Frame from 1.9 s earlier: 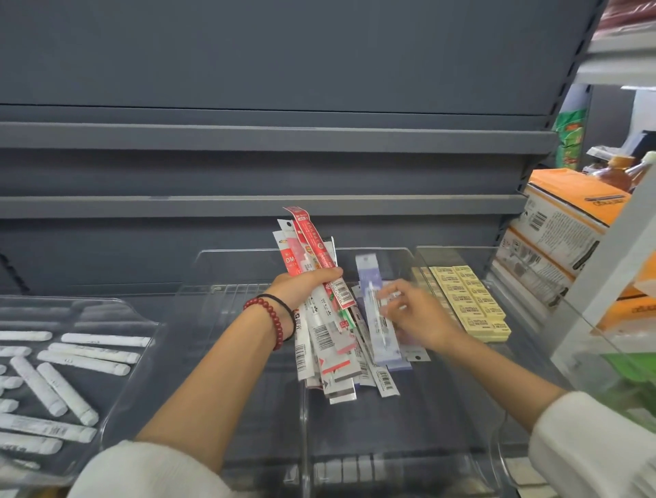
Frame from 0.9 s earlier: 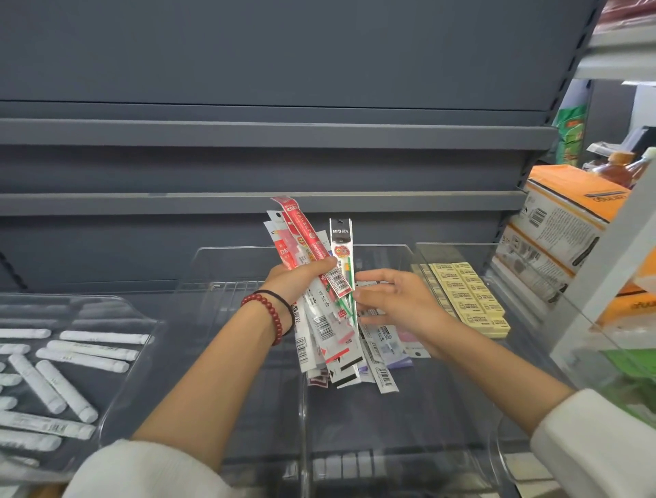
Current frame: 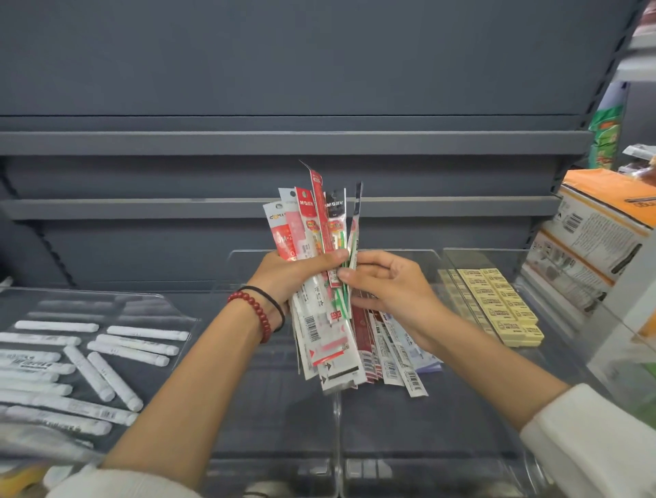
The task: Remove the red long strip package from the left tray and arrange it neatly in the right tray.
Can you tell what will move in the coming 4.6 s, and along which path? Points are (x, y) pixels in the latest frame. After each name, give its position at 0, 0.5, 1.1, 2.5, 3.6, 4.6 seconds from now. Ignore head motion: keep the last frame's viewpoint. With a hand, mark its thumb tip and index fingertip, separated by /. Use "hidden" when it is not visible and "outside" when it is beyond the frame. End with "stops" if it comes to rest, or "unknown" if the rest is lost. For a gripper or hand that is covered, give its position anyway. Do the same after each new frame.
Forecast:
bundle of long refill packages: (313, 293) (297, 300) (313, 297) (320, 301) (342, 279) (326, 322)
white refill package with black top: (354, 241) (369, 245) (388, 337) hidden hidden hidden
green-striped refill package with black top: (337, 246) (315, 257) (331, 254) (389, 330) hidden hidden
blue-labelled refill package: hidden hidden hidden (354, 290) (421, 317) (444, 352)
red long strip package: (323, 226) (297, 229) (305, 233) (312, 239) (352, 204) (370, 252)
green-striped refill package with red top: (310, 226) hidden hidden hidden hidden (345, 284)
left hand: (349, 258)/(339, 249) (316, 251)/(317, 250) (328, 256)/(325, 258) (338, 260)/(330, 264) (370, 232)/(360, 228) (365, 282)/(352, 287)
right hand: (341, 274)/(343, 259) (350, 261)/(364, 266) (367, 315)/(370, 312) (379, 315)/(386, 321) (411, 307)/(404, 292) (373, 264)/(373, 257)

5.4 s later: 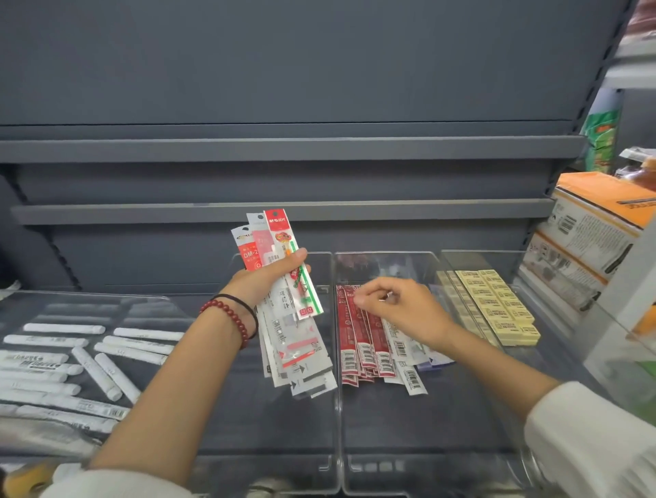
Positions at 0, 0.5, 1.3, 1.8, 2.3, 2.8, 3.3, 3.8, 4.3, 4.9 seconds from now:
bundle of long refill packages: (287, 313) (313, 318) (331, 311) (347, 313) (349, 313) (315, 310) (310, 309) (320, 305) (320, 296) (349, 307)
green-striped refill package with red top: (293, 264) (329, 272) (380, 327) (380, 326) (379, 324) (379, 322) (379, 322) (379, 322) (379, 322) hidden
white refill package with black top: hidden hidden hidden (377, 311) (387, 317) (393, 294) (393, 332) (405, 336) (405, 336) hidden
clear and black refill package: hidden hidden hidden hidden hidden (342, 314) (336, 318) (350, 313) (387, 257) (410, 322)
black and white refill package: hidden hidden hidden hidden hidden hidden hidden hidden (348, 283) (379, 304)
pink refill package: (281, 298) (310, 305) (324, 296) (341, 295) (345, 298) (304, 298) (303, 299) (315, 297) (316, 284) (345, 292)
left hand: (308, 255)/(307, 268) (344, 264)/(334, 278) (346, 262)/(341, 272) (367, 270)/(358, 278) (366, 273)/(365, 279) (329, 266)/(333, 259) (329, 266)/(325, 275) (338, 262)/(330, 275) (340, 251)/(330, 260) (369, 264)/(362, 269)
right hand: (355, 300)/(354, 297) (333, 293)/(336, 294) (380, 344)/(385, 345) (368, 305)/(368, 304) (373, 305)/(376, 293) (393, 280)/(389, 275) (387, 322)/(382, 312) (368, 284)/(363, 289) (391, 264)/(399, 254) (416, 312)/(401, 310)

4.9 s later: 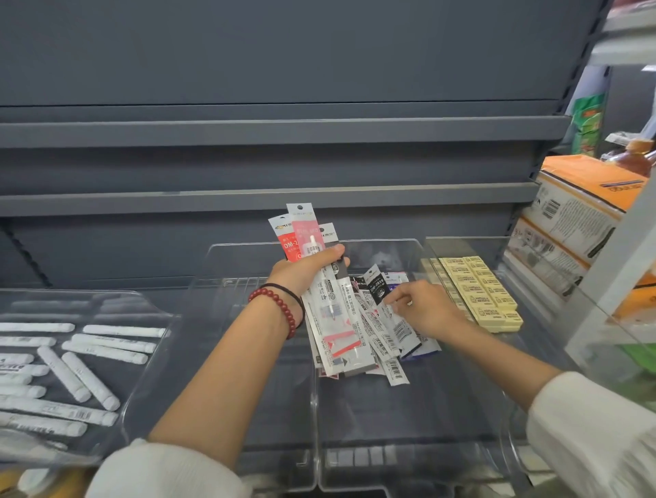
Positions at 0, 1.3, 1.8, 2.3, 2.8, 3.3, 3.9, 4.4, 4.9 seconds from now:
bundle of long refill packages: (328, 298) (315, 298) (313, 296) (327, 289) (326, 301) (329, 307) (324, 298) (322, 293) (321, 302)
black and white refill package: (346, 296) (395, 296) (396, 308) (423, 329) (423, 329) (423, 329) (423, 329) hidden hidden
pink refill package: (324, 282) (309, 285) (309, 278) (323, 278) (348, 266) (392, 261) (397, 301) (422, 324) (422, 324)
pale blue refill package: hidden hidden hidden hidden hidden (346, 297) (341, 278) (341, 271) (371, 256)
left hand: (347, 252)/(342, 258) (334, 251)/(330, 254) (333, 237)/(332, 254) (327, 243)/(333, 252) (347, 252)/(347, 268) (338, 278)/(340, 272) (338, 251)/(334, 253) (344, 237)/(334, 246) (331, 245)/(347, 245)
right hand: (398, 301)/(384, 299) (390, 287)/(391, 274) (395, 311)/(393, 289) (373, 265)/(373, 277) (342, 291)/(358, 256) (391, 272)/(406, 250) (390, 311)/(385, 288) (367, 267)/(370, 253) (376, 256)/(385, 239)

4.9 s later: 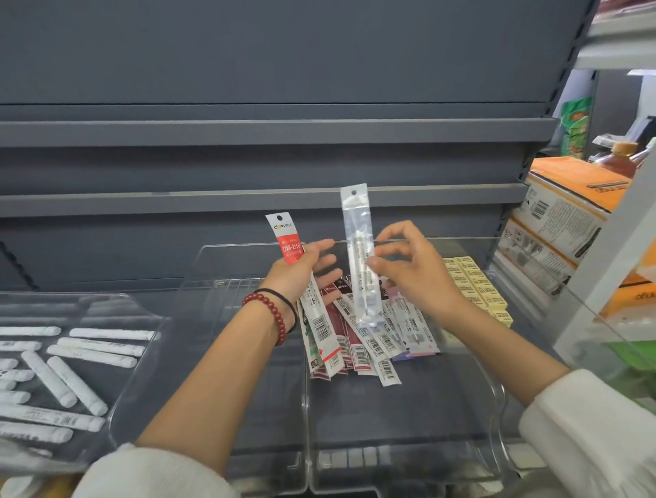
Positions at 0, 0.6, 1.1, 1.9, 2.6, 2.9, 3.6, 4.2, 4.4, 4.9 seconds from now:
bundle of long refill packages: (313, 303) (321, 285) (329, 287) (325, 277) (321, 269) hidden hidden hidden hidden hidden
pale blue refill package: (362, 257) (402, 316) (412, 338) stops
red and pink refill package with white header: (306, 293) (319, 275) (326, 261) (314, 257) (305, 254) (306, 252) (324, 271) (322, 269) stops
white refill package with black top: hidden hidden (334, 292) (347, 260) (379, 329) (379, 329) (379, 329) hidden hidden hidden
white refill package with black top: hidden hidden hidden (329, 280) (329, 272) (352, 268) (356, 274) (374, 338) (374, 338) hidden
green-striped refill package with black top: hidden hidden hidden hidden hidden (342, 254) (341, 273) (347, 276) (358, 274) (362, 312)
left hand: (322, 246)/(339, 246) (322, 256)/(319, 257) (337, 253)/(330, 245) (333, 265)/(337, 256) (330, 258)/(322, 251) (330, 260)/(324, 255) (344, 275)/(337, 269) (342, 271)/(338, 265) (336, 269)/(329, 265) (336, 267)/(328, 266)
right hand: (368, 257)/(376, 239) (401, 305)/(390, 294) (339, 283)/(345, 276) (341, 268)/(343, 267) (344, 274)/(349, 264) (350, 271)/(359, 257) (353, 280)/(351, 268) (349, 274)/(346, 276) (354, 272)/(359, 276) (356, 316)/(355, 304)

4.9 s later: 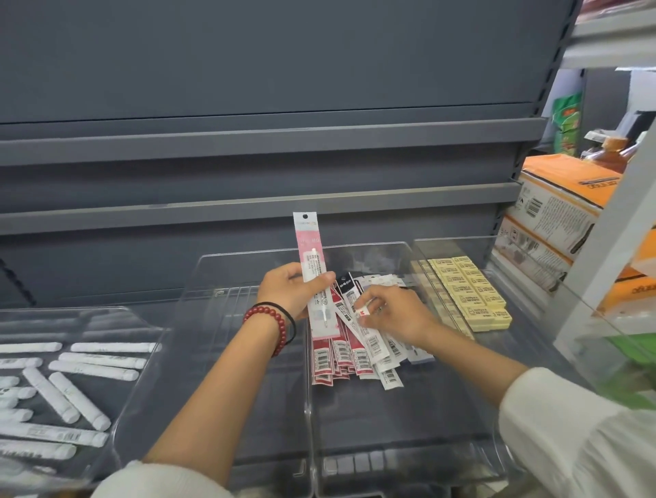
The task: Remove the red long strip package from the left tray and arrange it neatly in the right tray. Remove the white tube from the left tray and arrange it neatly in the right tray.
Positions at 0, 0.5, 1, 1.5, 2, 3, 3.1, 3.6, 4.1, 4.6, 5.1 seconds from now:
red and pink refill package with white header: (316, 275) (352, 291) (389, 294) (413, 328) (400, 318) stops
bunch of white tubes: hidden hidden hidden hidden hidden hidden hidden hidden (79, 398) (84, 334) (55, 293)
left hand: (334, 273)/(326, 271) (372, 295)/(355, 281) (317, 280)/(313, 276) (305, 284)/(302, 283) (177, 283)/(166, 283) (98, 364)/(8, 377) (107, 366)/(3, 390) (104, 365)/outside (137, 368)/(40, 418) (83, 359)/(65, 346) (85, 311)/(43, 279)
right hand: (356, 320)/(355, 308) (357, 271)/(354, 267) (387, 278)/(380, 272) (400, 299)/(387, 292) (230, 299)/(230, 290) (146, 316)/(154, 307) (146, 318)/(154, 308) (158, 313)/(161, 303) (149, 317)/(154, 301) (142, 312)/(147, 295) (88, 292)/(122, 276)

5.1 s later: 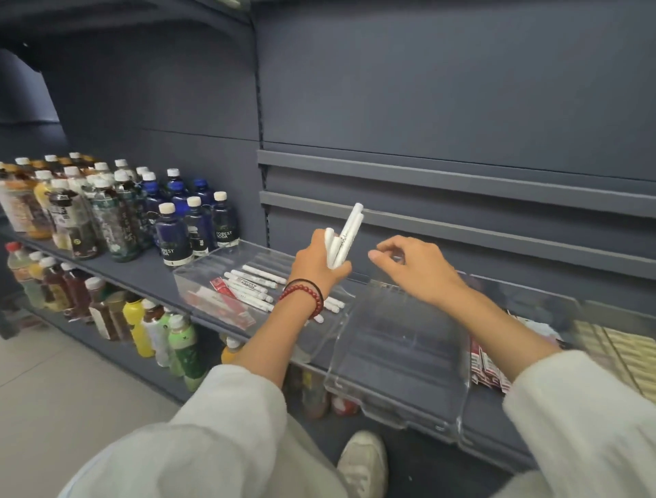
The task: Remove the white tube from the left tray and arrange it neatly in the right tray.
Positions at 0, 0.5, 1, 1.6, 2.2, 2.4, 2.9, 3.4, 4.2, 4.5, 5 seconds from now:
bunch of white tubes: (338, 246) (349, 245) (356, 255) (351, 258) (335, 254) (331, 241) (353, 249) (355, 257) (337, 249) (334, 247) (350, 256)
white tube: (348, 239) (364, 233) (402, 258) (383, 286) (373, 285) (383, 275) stops
white tube: (348, 226) (364, 220) (374, 231) (366, 234) (354, 228) (356, 210) (407, 234) (395, 290) (387, 282) stops
white tube: hidden hidden hidden hidden hidden hidden hidden hidden (349, 268) (367, 259) (393, 295)
left hand: (350, 261)/(333, 237) (368, 262)/(349, 241) (369, 255)/(360, 255) (364, 257)/(355, 255) (351, 250)/(338, 254) (350, 232)/(338, 238) (372, 243)/(364, 251) (366, 260)/(353, 255) (354, 242)/(356, 238) (346, 238)/(349, 236) (355, 255)/(358, 255)
right hand: (369, 250)/(375, 248) (359, 238)/(362, 246) (412, 257)/(406, 262) (385, 286)/(391, 289) (372, 279)/(372, 279) (377, 245)/(372, 250) (400, 239)/(397, 243) (394, 293)/(393, 290) (346, 277)/(351, 267) (365, 260)/(371, 258) (393, 295)/(386, 292)

